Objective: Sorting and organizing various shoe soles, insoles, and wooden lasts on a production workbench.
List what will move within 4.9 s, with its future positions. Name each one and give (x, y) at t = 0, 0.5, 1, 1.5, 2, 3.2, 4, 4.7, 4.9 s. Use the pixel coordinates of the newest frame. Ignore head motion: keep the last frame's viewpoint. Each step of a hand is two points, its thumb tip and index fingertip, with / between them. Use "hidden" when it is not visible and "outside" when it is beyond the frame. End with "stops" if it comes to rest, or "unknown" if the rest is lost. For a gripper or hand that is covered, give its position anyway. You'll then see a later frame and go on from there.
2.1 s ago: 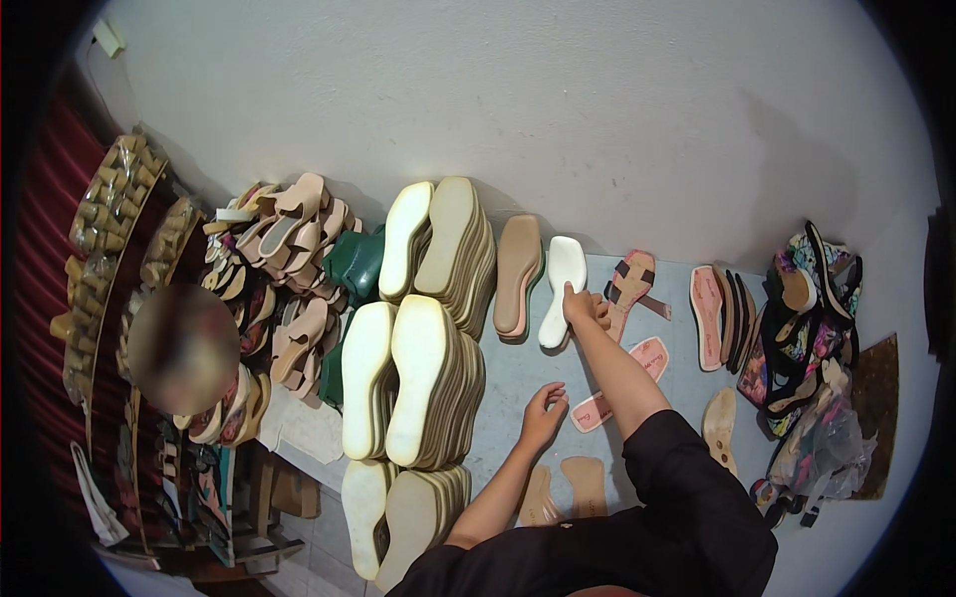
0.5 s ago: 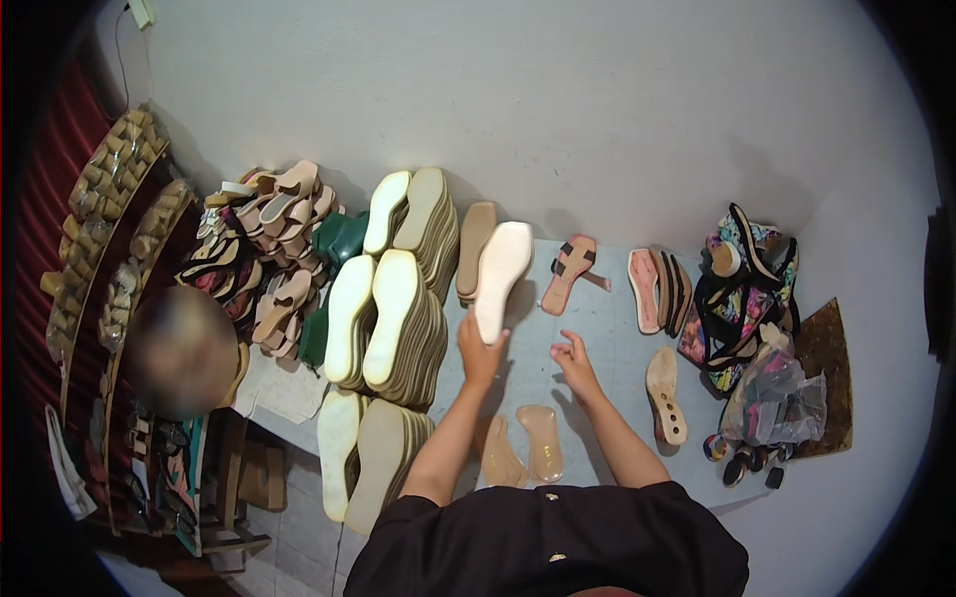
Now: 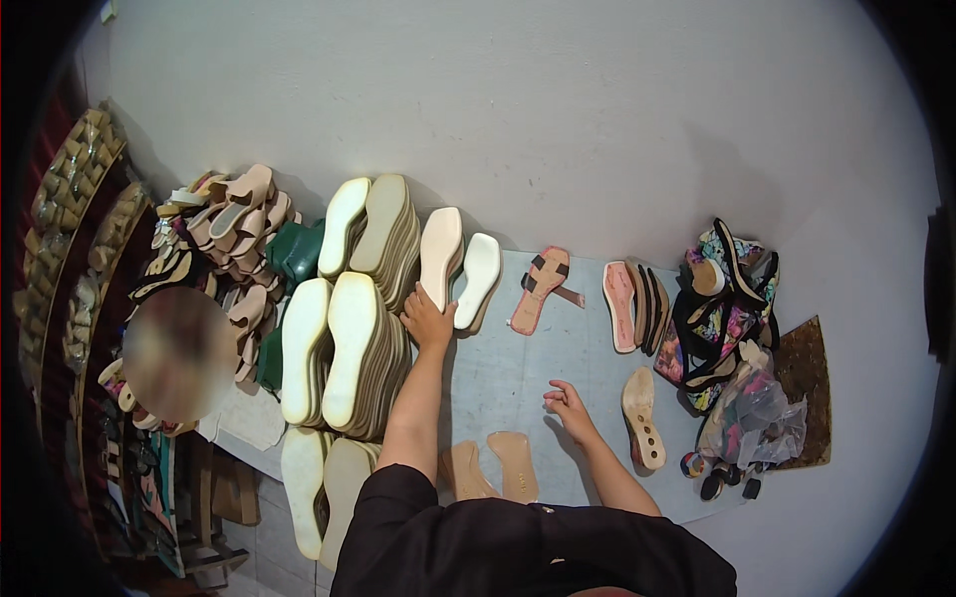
green sole with pink underside: (620, 304) (620, 304) (622, 297) (532, 377) (535, 404) (451, 348) (449, 341) (486, 273) (481, 265)
pink insole with dark straps: (541, 288) (541, 288) (541, 288) (541, 288) (541, 288) (543, 288) (562, 355) stops
left hand: (450, 305)/(417, 284) (451, 301)/(416, 284) (481, 378)/(466, 360) (517, 391)/(489, 367) (511, 383)/(501, 363) (474, 400)/(447, 373) (472, 394)/(446, 368) (480, 321)/(463, 286) (475, 308)/(460, 275)
right hand: (547, 403)/(550, 385) (579, 358)/(588, 338) (612, 333)/(626, 331) (558, 408)/(548, 409) (548, 438)/(555, 421) (522, 336)/(540, 324) (582, 397)/(579, 387) (555, 415)/(584, 390) (558, 407)/(586, 383)

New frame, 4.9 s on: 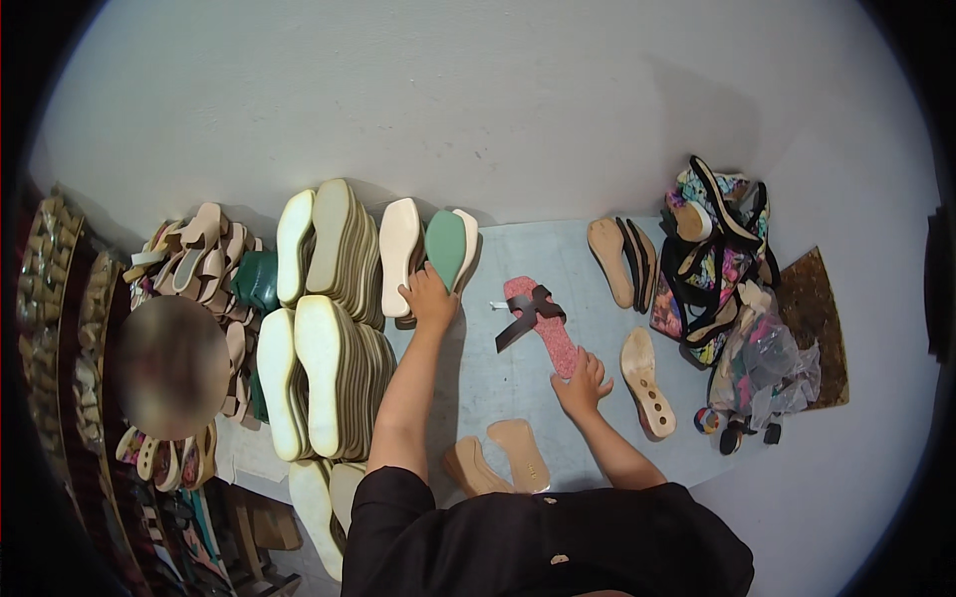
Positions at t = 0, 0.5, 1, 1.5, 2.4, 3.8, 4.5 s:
pink insole with dark straps: (544, 324) (540, 325) (591, 359) (738, 424) (769, 414) (763, 432) (763, 432)
bare wooden wedge with holes: (645, 382) (645, 382) (645, 382) (645, 382) (653, 384) (588, 419) (581, 414)
left hand: (450, 296)/(427, 265) (448, 294)/(422, 267) (501, 346)/(483, 319) (560, 421)/(557, 397) (658, 416)/(614, 387) (574, 427)/(557, 402) (589, 431)/(563, 404)
right hand: (556, 382)/(581, 351) (548, 380)/(570, 350) (599, 408)/(622, 378) (700, 483)/(740, 472) (748, 431)/(773, 427) (584, 458)/(590, 415) (627, 325)/(637, 305)

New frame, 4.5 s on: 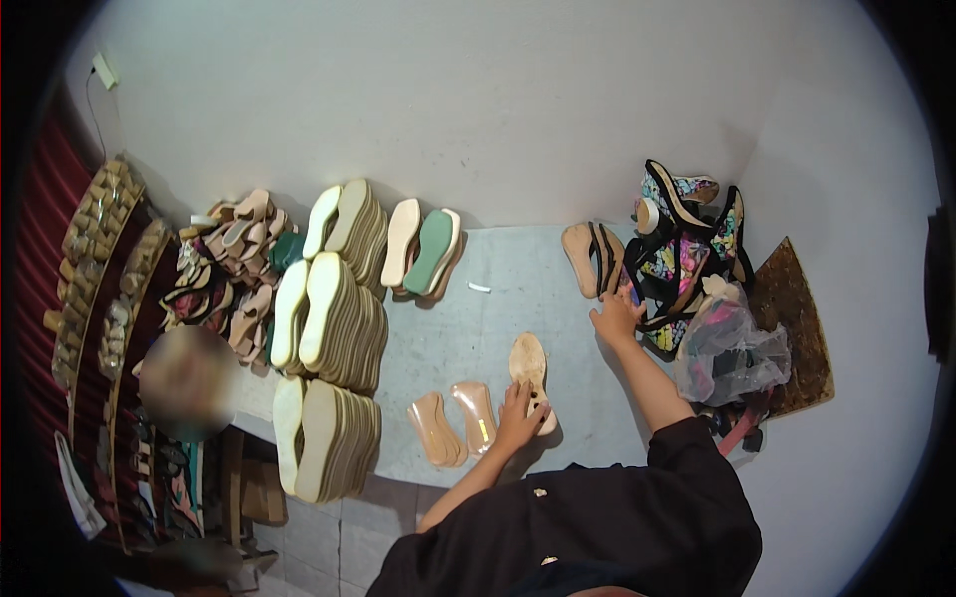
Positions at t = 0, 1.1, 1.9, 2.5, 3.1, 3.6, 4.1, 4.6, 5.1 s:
black sole: (611, 258) (578, 286) (566, 359) (530, 356) (420, 318) (410, 311) (403, 236) (397, 242) (397, 242)
stacked tan and black soles: (580, 258) (558, 285) (624, 339) (595, 344) (542, 318) (471, 293) (475, 292) (444, 235) (439, 237)
left hand: (546, 408)/(526, 382) (515, 360)/(511, 343) (566, 371)/(561, 356) (524, 360)/(533, 352) (452, 330)/(395, 307) (428, 327)/(385, 303) (411, 254)/(389, 232) (422, 293)/(414, 282) (432, 307)/(417, 300)
right hand: (593, 316)/(604, 299) (566, 338)/(580, 314) (626, 390)/(631, 355) (601, 382)/(599, 361) (545, 353)/(549, 329) (503, 321)/(508, 294) (504, 325)/(512, 299) (460, 256)/(467, 250) (452, 240)/(481, 237)

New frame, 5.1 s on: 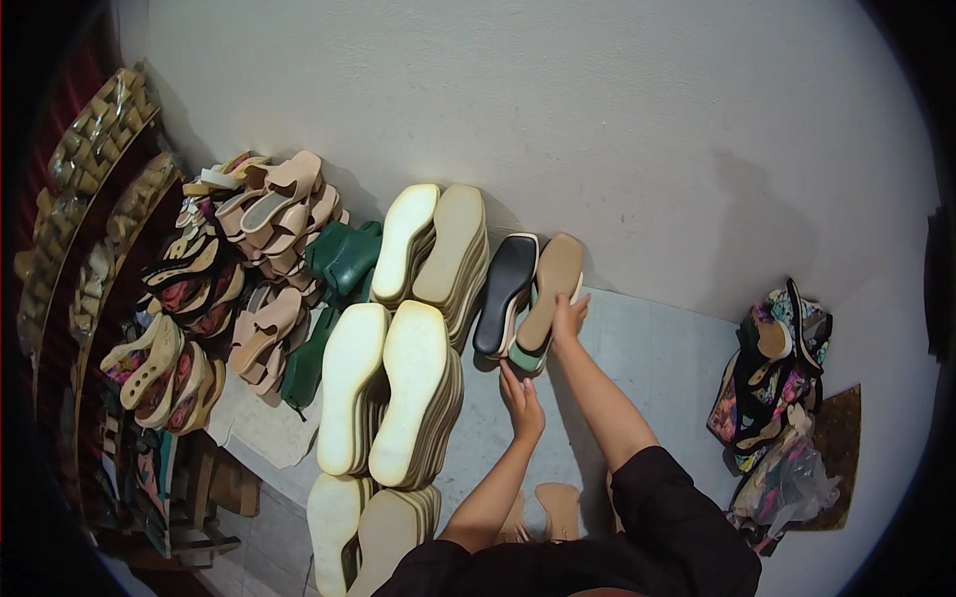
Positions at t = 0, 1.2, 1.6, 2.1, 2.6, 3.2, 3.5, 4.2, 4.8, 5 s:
bare wooden wedge with holes: (624, 501) (624, 501) (624, 501) (628, 493) (617, 482) (617, 482) (617, 482) (617, 482) (627, 479) (637, 481)
floral wedge with black trim: (750, 458) (750, 458) (750, 458) (750, 458) (750, 458) (750, 458) (748, 453) (742, 444) (746, 475) (712, 488)
left hand: (527, 380)/(506, 362) (548, 361)/(501, 357) (576, 422)/(568, 406) (644, 493)/(643, 466) (678, 489)/(680, 461) (657, 489)/(650, 459) (685, 482)/(685, 450) (676, 486)/(670, 458) (627, 516)/(615, 475) (634, 517)/(628, 473)
right hand: (558, 293)/(586, 293) (568, 306)/(594, 290) (615, 419)/(635, 383) (672, 482)/(694, 453) (690, 511)/(702, 491) (707, 468)/(721, 443) (737, 443)/(750, 417) (728, 460)/(737, 442) (713, 511)/(733, 495) (684, 532)/(702, 518)

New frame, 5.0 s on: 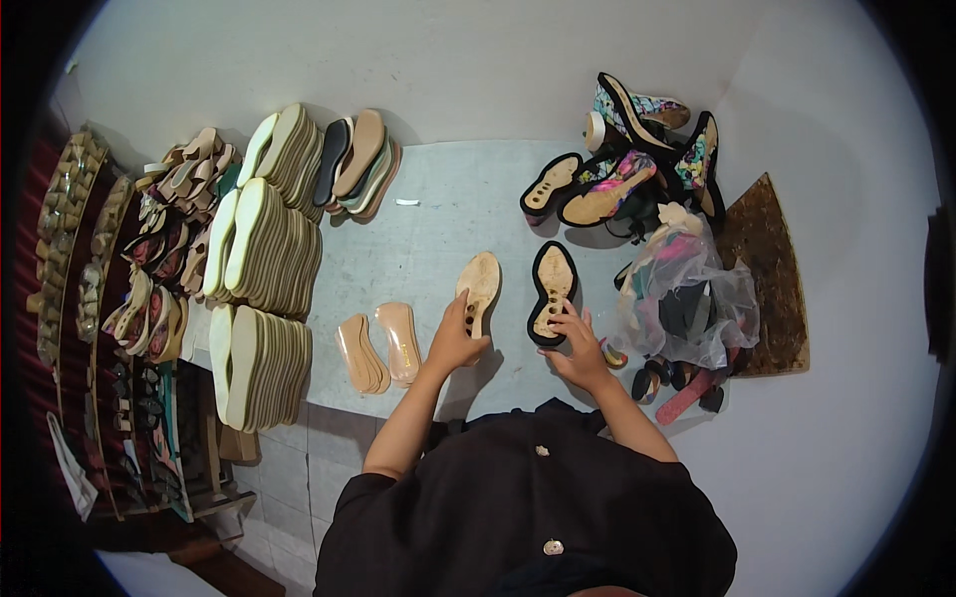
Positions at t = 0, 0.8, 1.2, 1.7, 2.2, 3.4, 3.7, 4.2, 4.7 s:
bare wooden wedge with holes: (476, 298) (475, 307) (492, 335) (479, 347) hidden hidden (493, 317) (438, 215) (419, 171)
floral wedge with black trim: (554, 294) (552, 301) (550, 302) (472, 325) (475, 331) (486, 332) (465, 311) (408, 219) (394, 165)
left hand: (485, 340)/(463, 289) (460, 361)/(435, 315) (446, 359)/(447, 316) (435, 364)/(420, 309) (447, 368)/(428, 321) (462, 363)/(453, 337) (453, 353)/(435, 331) (427, 259)/(401, 257) (422, 201)/(399, 208)
right hand: (543, 354)/(553, 332) (545, 352)/(574, 311) (581, 360)/(590, 299) (534, 350)/(504, 304) (523, 344)/(509, 299) (547, 344)/(549, 293) (537, 347)/(541, 297) (520, 329)/(524, 290) (513, 319)/(521, 289)

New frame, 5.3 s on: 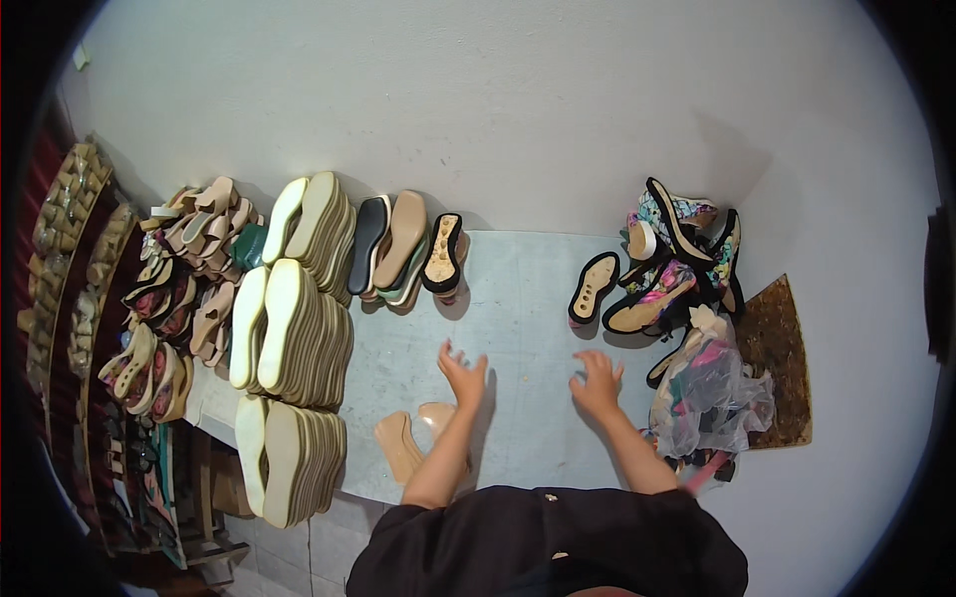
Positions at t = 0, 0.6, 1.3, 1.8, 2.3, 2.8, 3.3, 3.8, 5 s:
floral wedge with black trim: (593, 288) (570, 308) (536, 369) (534, 368) (523, 381) (516, 380) (515, 376) stops
floral wedge with black trim: (648, 301) (648, 301) (648, 301) (650, 304) (612, 354) (531, 387) stops
left hand: (480, 354)/(443, 339) (489, 395)/(472, 375) (536, 418)/(526, 386) (541, 418)/(509, 384) (533, 431)/(499, 398) (523, 438)/(496, 398) (507, 422)/(499, 396) (520, 416)/(518, 398) (517, 412)/(516, 398)
right hand: (572, 383)/(576, 358) (555, 352)/(564, 328) (593, 334)/(590, 308) (623, 337)/(630, 308) (616, 373)/(645, 345) (524, 438)/(552, 421) (528, 443)/(550, 416) (546, 426)/(549, 401) (526, 451)/(562, 396)

